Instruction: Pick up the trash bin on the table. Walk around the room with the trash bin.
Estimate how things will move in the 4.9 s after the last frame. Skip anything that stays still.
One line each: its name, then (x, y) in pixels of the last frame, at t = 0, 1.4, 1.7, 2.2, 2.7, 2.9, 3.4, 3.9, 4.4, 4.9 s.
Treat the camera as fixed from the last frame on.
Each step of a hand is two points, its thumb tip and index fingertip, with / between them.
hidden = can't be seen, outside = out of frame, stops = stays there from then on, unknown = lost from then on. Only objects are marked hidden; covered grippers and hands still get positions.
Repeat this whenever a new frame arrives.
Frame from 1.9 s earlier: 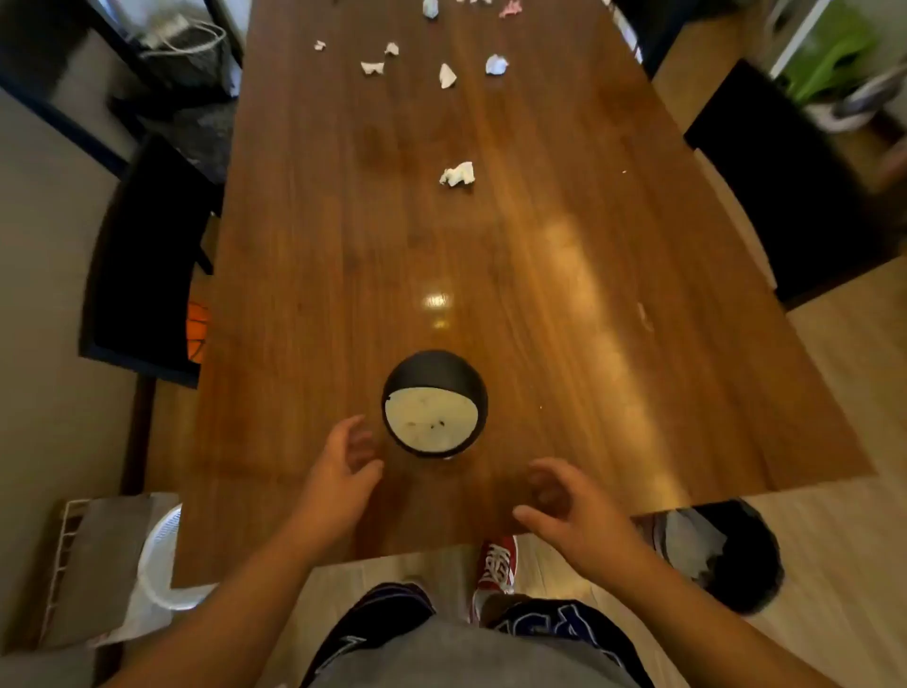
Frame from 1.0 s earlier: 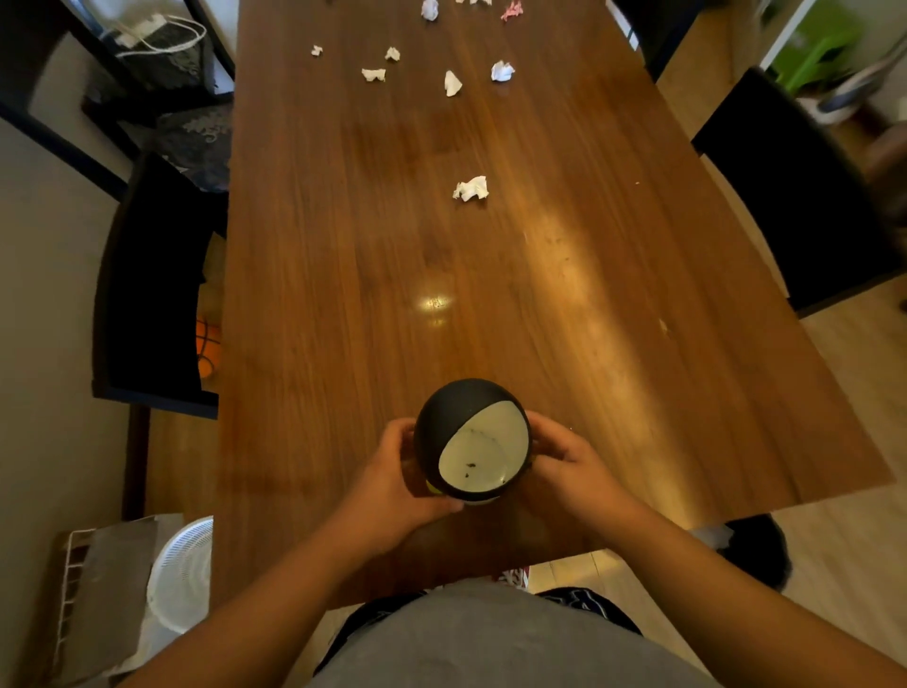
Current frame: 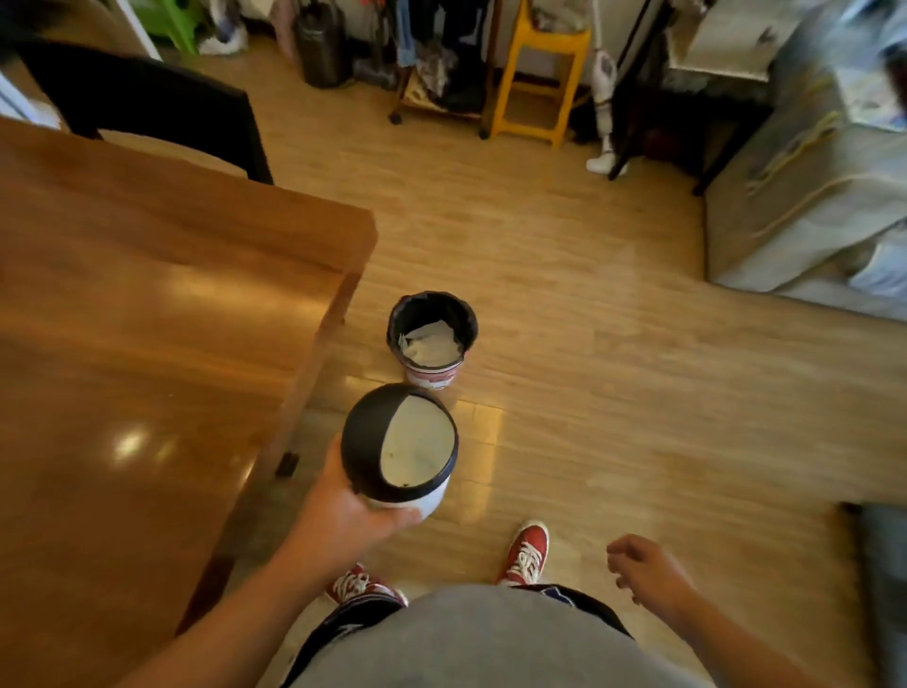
small white trash bin with black domed lid: (400, 450) (558, 181) (569, 121) (460, 130) (394, 57) (373, 16) outside (223, 56) outside outside
left hand: (427, 521)/(382, 423) (584, 192)/(544, 158) (599, 127)/(558, 100) (498, 119)/(446, 115) (425, 48)/(377, 39) (400, 7)/outside outside (243, 22)/(203, 54) outside outside
right hand: (619, 565)/(611, 566) (711, 303)/(710, 309) (706, 248)/(706, 253) (570, 95)/(575, 97) (521, 45)/(525, 48) (508, 36)/(511, 31) (368, 2)/(371, 7) (239, 2)/(243, 9) outside outside

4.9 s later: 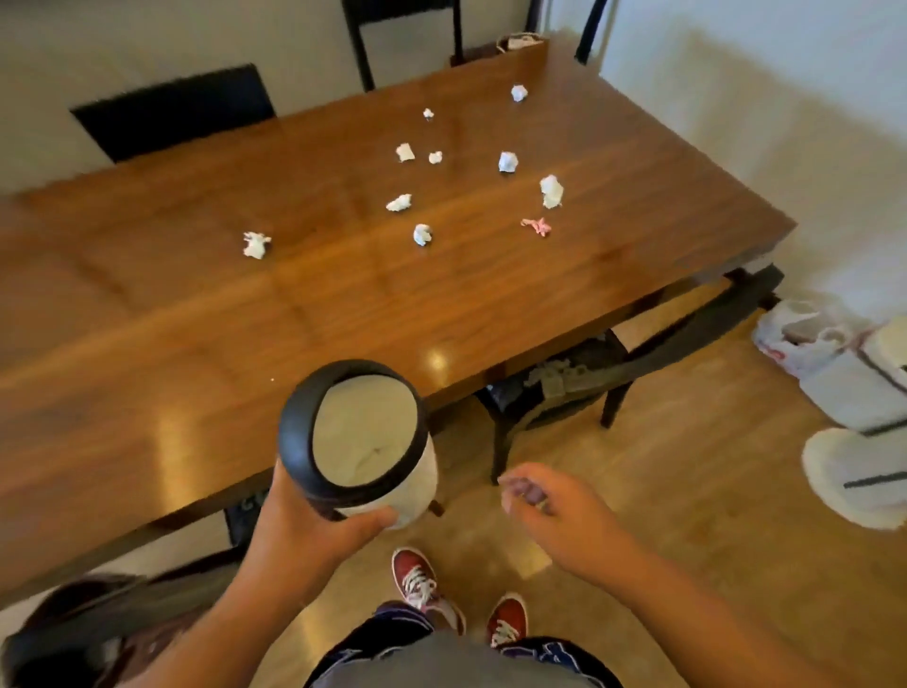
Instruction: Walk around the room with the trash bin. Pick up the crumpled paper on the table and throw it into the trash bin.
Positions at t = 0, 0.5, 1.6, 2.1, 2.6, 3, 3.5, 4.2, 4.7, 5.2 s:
small white trash bin with black domed lid: (357, 444) (201, 376) (200, 339) (229, 394) (315, 341) (380, 321) (491, 266) (474, 248) (450, 235) (405, 230)
crumpled cream paper: (255, 244) (255, 244) (267, 274) (339, 348) (296, 209) hidden hidden hidden hidden hidden
crumpled pink paper: (537, 226) (537, 226) (537, 226) (537, 226) (537, 226) (537, 226) (537, 226) (542, 240) (504, 50) hidden
left hand: (389, 525)/(329, 425) (246, 410)/(170, 365) (244, 346)/(172, 347) (275, 420)/(196, 393) (352, 379)/(290, 335) (416, 356)/(354, 313) (528, 290)/(465, 263) (513, 262)/(447, 251) (479, 251)/(424, 235) (436, 253)/(383, 224)
right hand: (503, 497)/(494, 485) (342, 355)/(339, 350) (265, 268)/(263, 271) (332, 356)/(325, 350) (278, 231)/(264, 195) (453, 294)/(448, 277) (556, 235)/(550, 223) (543, 242)/(536, 244) (504, 62)/(501, 43) (438, 186)/(434, 181)

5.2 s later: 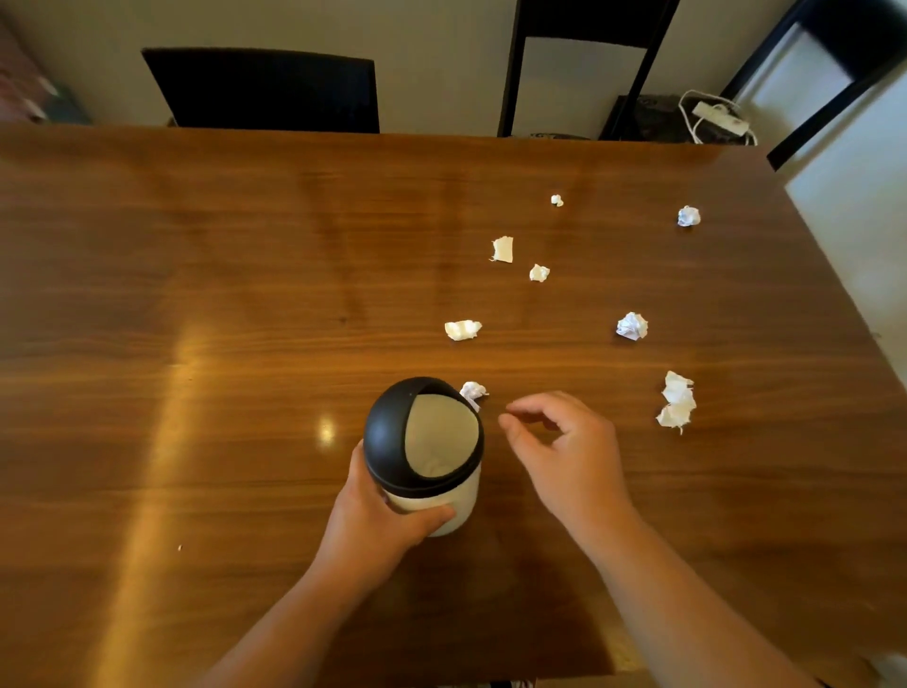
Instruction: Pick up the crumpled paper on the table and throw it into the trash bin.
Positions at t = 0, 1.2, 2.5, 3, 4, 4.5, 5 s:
small white trash bin with black domed lid: (424, 452) (352, 424) (365, 451) (545, 489) (705, 498) (687, 560) (728, 628)
crumpled white paper wad: (473, 393) (599, 148) hidden hidden hidden hidden hidden
oblong crumpled white paper: (462, 329) (462, 329) (490, 443) outside hidden hidden hidden
large crumpled cream paper: (676, 401) (676, 401) (676, 401) (676, 401) (667, 405) (736, 510) outside
left hand: (453, 519)/(397, 428) (388, 485)/(323, 407) (400, 516)/(339, 432) (575, 576)/(512, 448) (767, 569)/(661, 476) (750, 642)/(647, 538) outside/(679, 584)
right hand: (500, 421)/(498, 405) (565, 153)/(603, 104) (482, 442)/(475, 448) outside (668, 413)/(664, 377) (723, 510)/(725, 514) outside

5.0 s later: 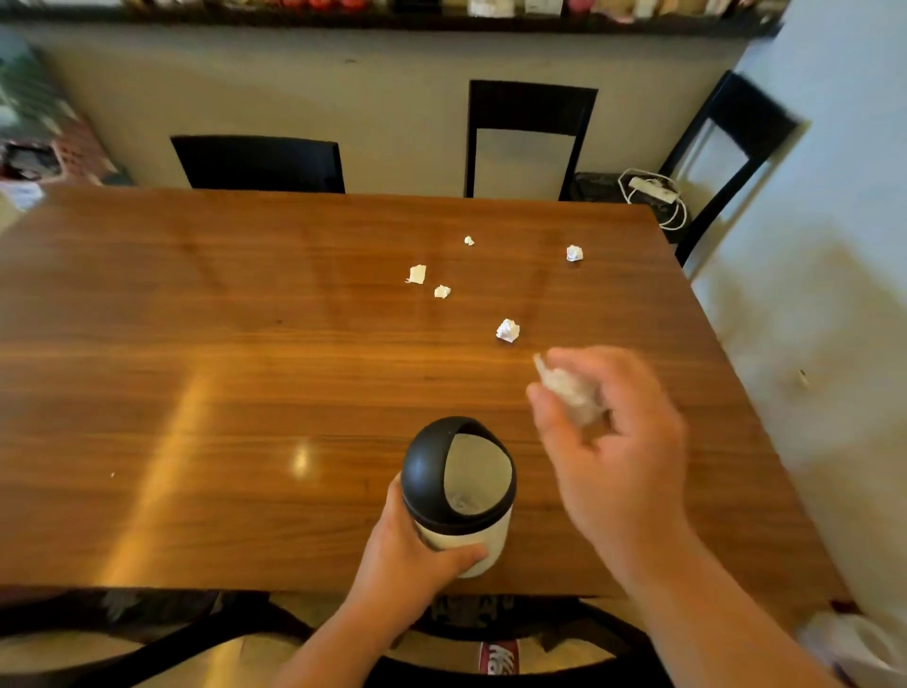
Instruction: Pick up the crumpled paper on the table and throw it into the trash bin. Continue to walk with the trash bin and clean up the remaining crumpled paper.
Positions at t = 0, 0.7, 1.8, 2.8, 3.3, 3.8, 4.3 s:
small white trash bin with black domed lid: (459, 491) (436, 437) (459, 526) outside outside outside outside
white paper ball: (507, 331) (507, 331) (894, 349) hidden hidden hidden hidden
left hand: (491, 554)/(432, 462) (473, 481)/(413, 427) (480, 606)/(429, 492) outside outside outside outside
right hand: (528, 392)/(537, 355) (508, 361)/(513, 334) (802, 439)/(871, 371) outside outside outside outside

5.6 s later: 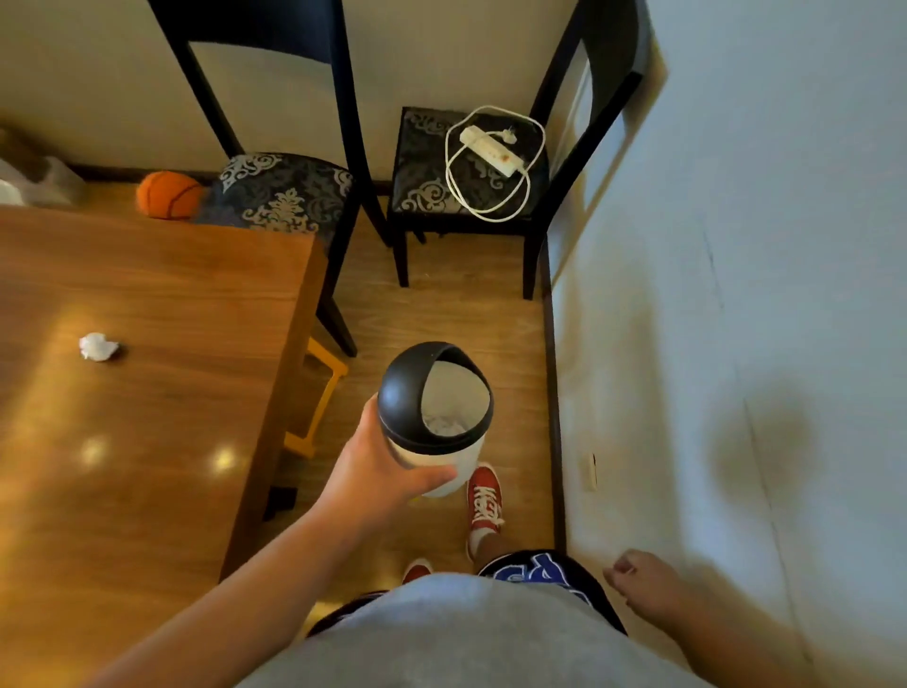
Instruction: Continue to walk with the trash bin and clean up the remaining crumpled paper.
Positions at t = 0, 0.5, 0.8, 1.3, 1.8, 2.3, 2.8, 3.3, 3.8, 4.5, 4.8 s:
small white trash bin with black domed lid: (435, 414) (253, 380) (89, 421) outside outside outside outside outside outside outside outside
white paper ball: (98, 346) (98, 346) (98, 346) (98, 346) (93, 341) outside hidden hidden hidden hidden hidden
left hand: (456, 473)/(404, 387) (303, 412)/(217, 376) (155, 418)/(56, 429) (65, 428)/outside (63, 401)/outside (50, 331)/outside outside outside outside outside outside
right hand: (604, 572)/(615, 584) (443, 332)/(450, 334) (270, 320)/(274, 316) (106, 356)/(85, 336) (86, 348)/(94, 344) outside outside outside outside outside outside

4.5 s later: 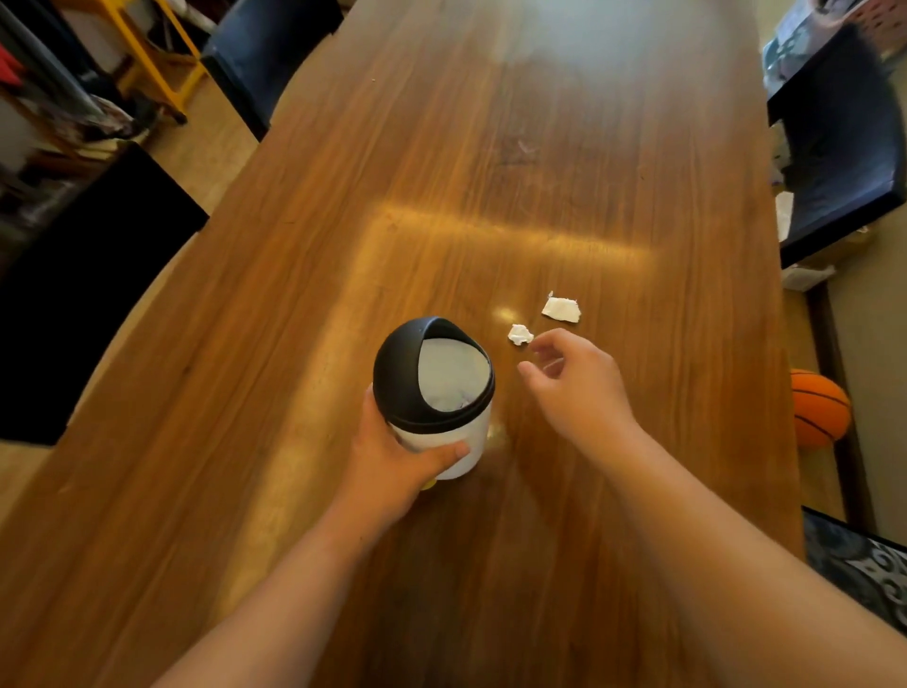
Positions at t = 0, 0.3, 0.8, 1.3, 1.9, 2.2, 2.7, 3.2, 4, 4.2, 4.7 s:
small white trash bin with black domed lid: (435, 393) (400, 368) (397, 356) (414, 329) (403, 334) (394, 388) (389, 606) outside outside outside outside
small crumpled cream paper: (520, 335) (517, 334) (524, 286) hidden hidden hidden hidden hidden hidden hidden hidden
flat cream paper scrap: (561, 308) (561, 308) hidden hidden (544, 322) (540, 390) (633, 566) hidden hidden hidden hidden
left hand: (470, 446)/(406, 364) (434, 419)/(375, 343) (431, 404)/(372, 332) (450, 370)/(388, 303) (436, 378)/(377, 311) (432, 439)/(371, 361) outside/(361, 563) outside/(369, 633) outside/(390, 634) outside/(397, 672) outside/(394, 672)
right hand: (520, 359)/(527, 341) (511, 341)/(513, 323) (528, 285)/(524, 290) (458, 294)/(458, 284) (549, 321)/(548, 312) (543, 390)/(538, 391) (632, 575)/(632, 571) outside outside outside outside

